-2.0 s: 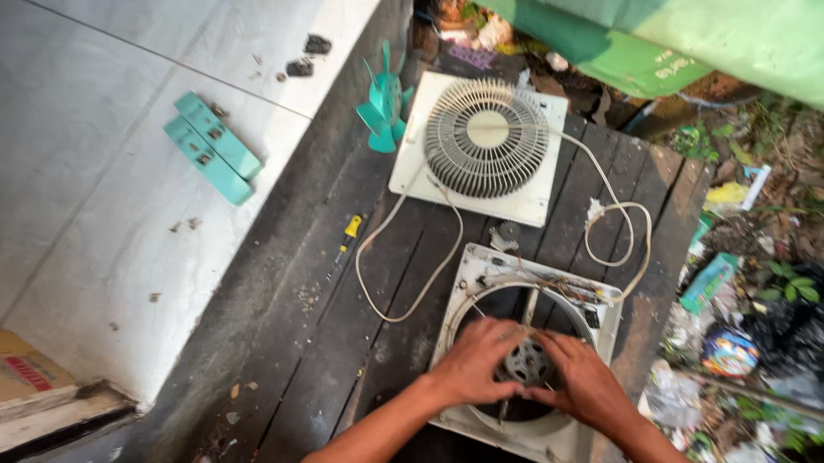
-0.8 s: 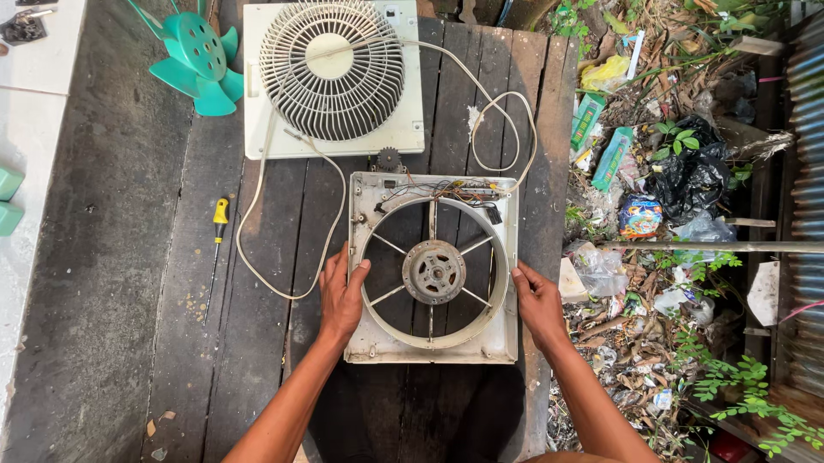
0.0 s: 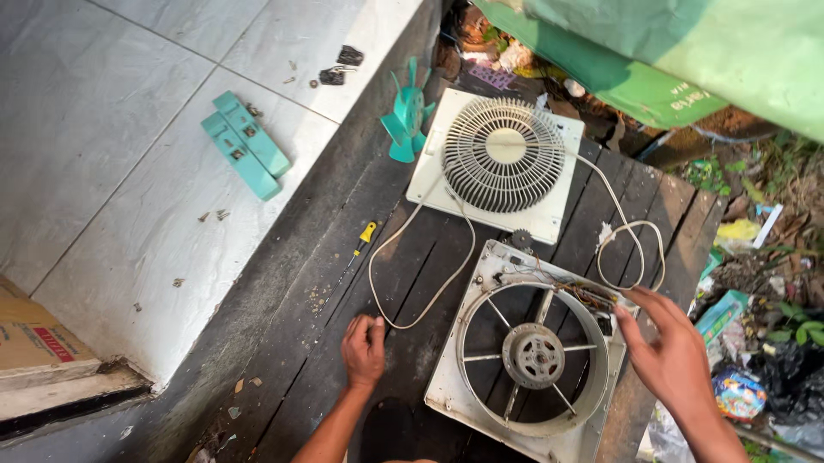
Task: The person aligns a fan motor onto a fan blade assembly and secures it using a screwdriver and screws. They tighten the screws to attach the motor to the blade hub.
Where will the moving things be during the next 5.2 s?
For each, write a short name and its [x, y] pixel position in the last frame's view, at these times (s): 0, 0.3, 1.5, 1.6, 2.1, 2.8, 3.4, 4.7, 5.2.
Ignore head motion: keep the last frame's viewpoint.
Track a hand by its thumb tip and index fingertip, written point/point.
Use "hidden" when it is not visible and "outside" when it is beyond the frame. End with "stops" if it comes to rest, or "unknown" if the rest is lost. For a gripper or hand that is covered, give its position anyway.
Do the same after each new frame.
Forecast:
yellow and black screwdriver: [363, 240] [363, 240] [371, 232] [370, 230] [384, 220] [285, 176] [225, 170] [316, 173] [297, 176]
teal plastic fan foot: [252, 132] [252, 132] [252, 132] [252, 132] [252, 132] [252, 132] [220, 139] [231, 152] [231, 152]
teal plastic fan foot: [239, 157] [239, 157] [239, 157] [239, 157] [239, 157] [239, 157] [204, 162] [218, 180] [218, 180]
small metal screw: hidden hidden hidden hidden hidden [220, 66] [220, 66] hidden [326, 127]
left hand: [381, 318]/[375, 332] [377, 326]/[368, 341] [365, 245]/[356, 239] [364, 244]/[355, 239] [374, 242]/[370, 238] [308, 174]/[308, 165] [264, 172]/[256, 164] [334, 191]/[340, 169] [341, 172]/[351, 162]
right hand: [619, 314]/[626, 294] [465, 216]/[467, 194] [489, 262]/[484, 244] [482, 258]/[481, 242] [400, 228]/[396, 192] [313, 114]/[317, 108] [245, 146]/[230, 126] [277, 92]/[277, 90] [360, 146]/[352, 148]

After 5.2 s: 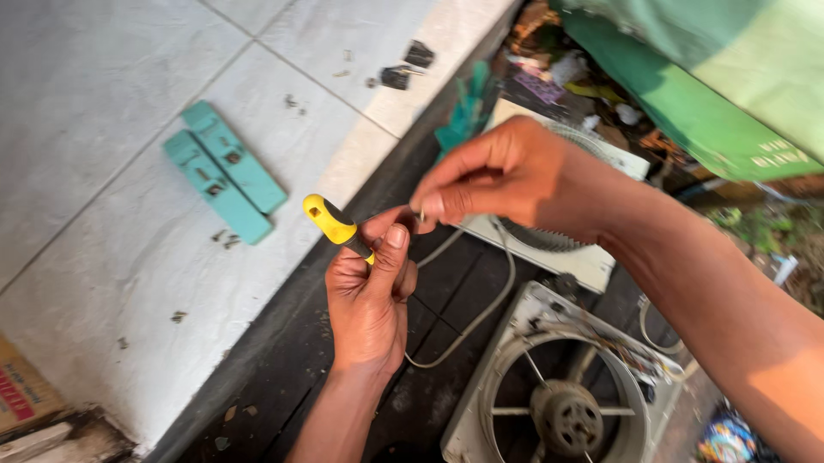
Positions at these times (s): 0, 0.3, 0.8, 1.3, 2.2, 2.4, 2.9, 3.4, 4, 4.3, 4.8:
round metal fan motor: [568, 418] [568, 418] [568, 418] [568, 418] [568, 418] [568, 418] [568, 418] [577, 432] [573, 431] stops
yellow and black screwdriver: [340, 229] [539, 301] [718, 350] [791, 429] [768, 461] [748, 462] [692, 460] [653, 432] [646, 437] [647, 430] [652, 435]
small metal screw: [421, 215] [743, 422] hidden hidden hidden hidden hidden hidden hidden hidden hidden
left hand: [397, 231]/[410, 216] [598, 349]/[606, 331] [755, 394]/[764, 391] [765, 449]/[769, 433] [698, 417]/[698, 419] [686, 418]/[688, 422] [643, 419]/[643, 411] [613, 409]/[622, 415] [611, 412]/[617, 414] stops
right hand: [436, 211]/[419, 204] [654, 361]/[629, 346] outside/[683, 447] [779, 414]/[778, 391] [729, 439]/[738, 423] [716, 444]/[722, 425] [662, 457]/[657, 451] [636, 439]/[627, 431] [653, 452]/[637, 431] [646, 443]/[634, 433] [643, 441]/[638, 429]

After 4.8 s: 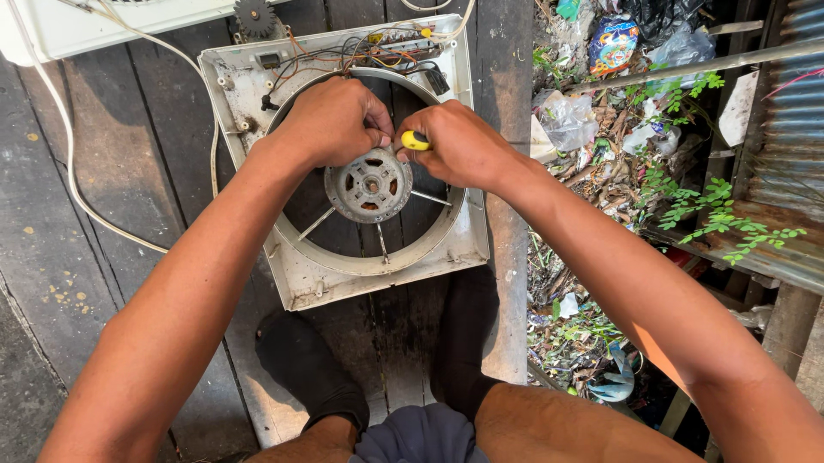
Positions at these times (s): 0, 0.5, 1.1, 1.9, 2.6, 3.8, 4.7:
yellow and black screwdriver: [416, 140] [423, 137] [424, 131] [429, 132] [516, 100] [526, 134] [583, 121]
left hand: [377, 141]/[385, 138] [383, 155]/[385, 142] [397, 152]/[391, 146] [398, 151]/[387, 144] [394, 148]/[389, 142] [393, 148]/[390, 140] [405, 170]/[393, 153]
right hand: [411, 154]/[400, 147] [409, 155]/[399, 151] [404, 159]/[406, 151] [405, 156]/[405, 152] [488, 123]/[479, 121] [491, 153]/[505, 124] [561, 113]/[555, 121]

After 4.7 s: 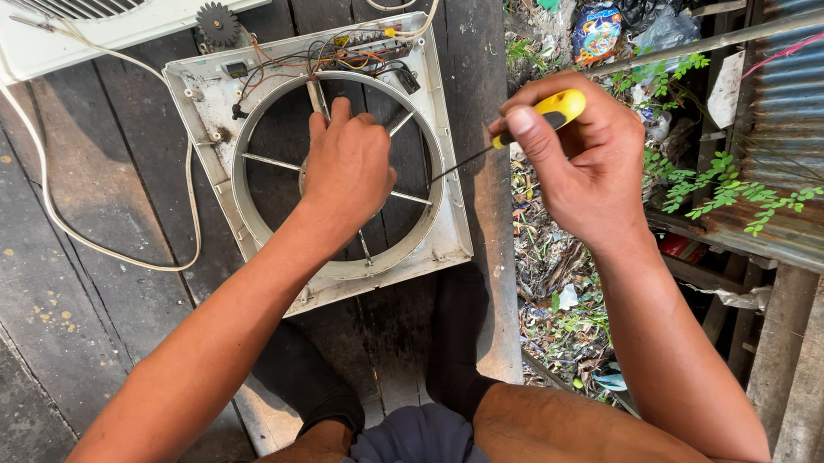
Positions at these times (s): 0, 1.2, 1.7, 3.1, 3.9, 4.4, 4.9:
round metal fan motor: [345, 180] [348, 196] stops
yellow and black screwdriver: [538, 118] [413, 171] [413, 168] stops
left hand: [381, 172]/[367, 156] [376, 151]/[380, 141] [378, 164]/[382, 155] [376, 153]/[387, 143] [373, 161]/[393, 157] [369, 154]/[387, 150] [368, 156]/[386, 151]
right hand: [514, 111]/[512, 119] [383, 178]/[397, 187] [385, 175]/[399, 189] [387, 175]/[388, 178] [385, 176]/[393, 185] [386, 177]/[389, 182] [384, 172]/[391, 178]

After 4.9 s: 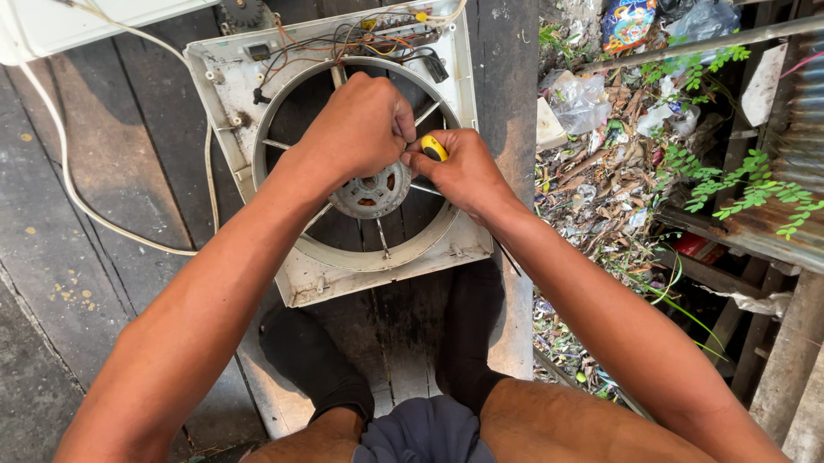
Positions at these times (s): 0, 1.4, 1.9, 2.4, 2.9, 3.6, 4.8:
yellow and black screwdriver: [434, 149] [414, 165] [417, 158] [417, 152] [577, 140] [502, 151] [480, 175]
left hand: [391, 139]/[410, 135] [318, 171]/[325, 157] [323, 164]/[329, 158] [321, 161]/[328, 156] [322, 138]/[321, 124] [394, 156]/[398, 147] [381, 148]/[386, 142]
right hand: [406, 157]/[412, 163] [411, 171]/[395, 147] [407, 164]/[395, 147] [402, 161]/[391, 134] [517, 168]/[533, 115] [460, 179]/[485, 131] [449, 206]/[456, 159]

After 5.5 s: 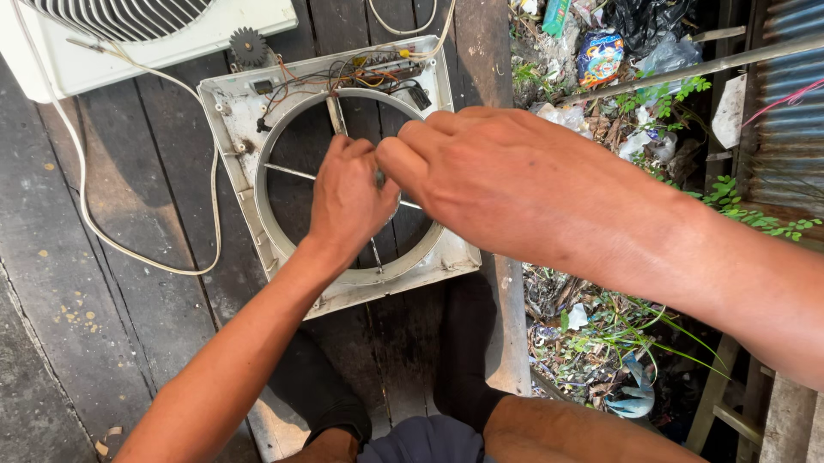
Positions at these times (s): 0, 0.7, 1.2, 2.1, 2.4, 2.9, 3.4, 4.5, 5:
round metal fan motor: [367, 188] [350, 187] [344, 184] [341, 189] [365, 179] [353, 178] [349, 177] [350, 182] [346, 183]
left hand: [393, 174]/[383, 167] [390, 174]/[383, 164] [397, 173]/[387, 165] [391, 166]/[382, 154] [392, 179]/[378, 162] [383, 167]/[372, 157] [380, 161]/[370, 156] [386, 163]/[376, 156] [391, 169]/[373, 153]
right hand: [445, 193]/[433, 170] [439, 190]/[444, 167] [421, 185]/[422, 160] [397, 205]/[395, 165] [395, 189]/[408, 152] [388, 200]/[418, 172] [419, 177]/[439, 152] [443, 203]/[433, 172] [398, 214]/[392, 162]

